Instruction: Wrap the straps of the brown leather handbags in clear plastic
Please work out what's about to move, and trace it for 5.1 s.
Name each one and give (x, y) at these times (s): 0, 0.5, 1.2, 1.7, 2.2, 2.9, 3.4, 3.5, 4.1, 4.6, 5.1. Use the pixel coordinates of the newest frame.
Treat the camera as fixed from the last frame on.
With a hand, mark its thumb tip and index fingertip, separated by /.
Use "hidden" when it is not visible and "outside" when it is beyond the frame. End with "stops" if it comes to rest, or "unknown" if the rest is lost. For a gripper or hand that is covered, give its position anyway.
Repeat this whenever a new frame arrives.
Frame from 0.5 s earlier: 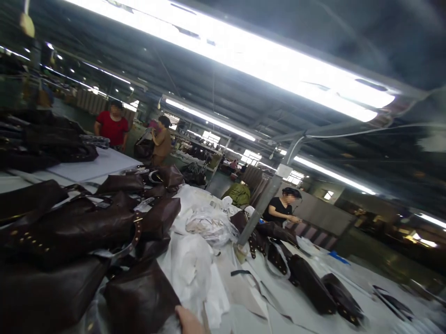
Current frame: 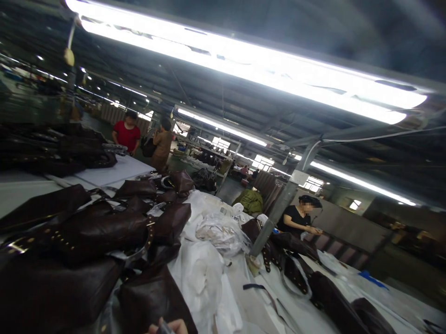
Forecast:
brown leather handbag with studded strap: hidden (154, 315) (159, 309) (160, 301) (163, 304) (159, 306) (160, 306) (160, 307) (159, 305) (158, 304) (160, 307)

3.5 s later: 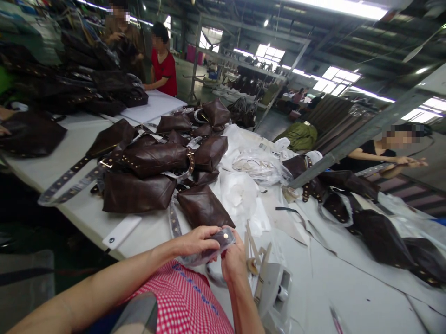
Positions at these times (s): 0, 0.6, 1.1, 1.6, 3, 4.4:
brown leather handbag with studded strap: (203, 211) (202, 209) (201, 209) (203, 211) (200, 215) (215, 214)
clear plastic strap sleeve: (217, 244) (218, 246) (234, 250) (235, 245) (225, 241) (224, 238)
left hand: (219, 248)/(221, 243) (226, 249)/(227, 246) (239, 254)/(237, 250) (241, 252)/(238, 254) (239, 245)/(240, 242) (233, 238)/(230, 240)
right hand: (223, 234)/(222, 230) (227, 236)/(226, 231) (238, 241)/(239, 232) (243, 241)/(241, 229) (242, 230)/(243, 222) (239, 223)/(237, 222)

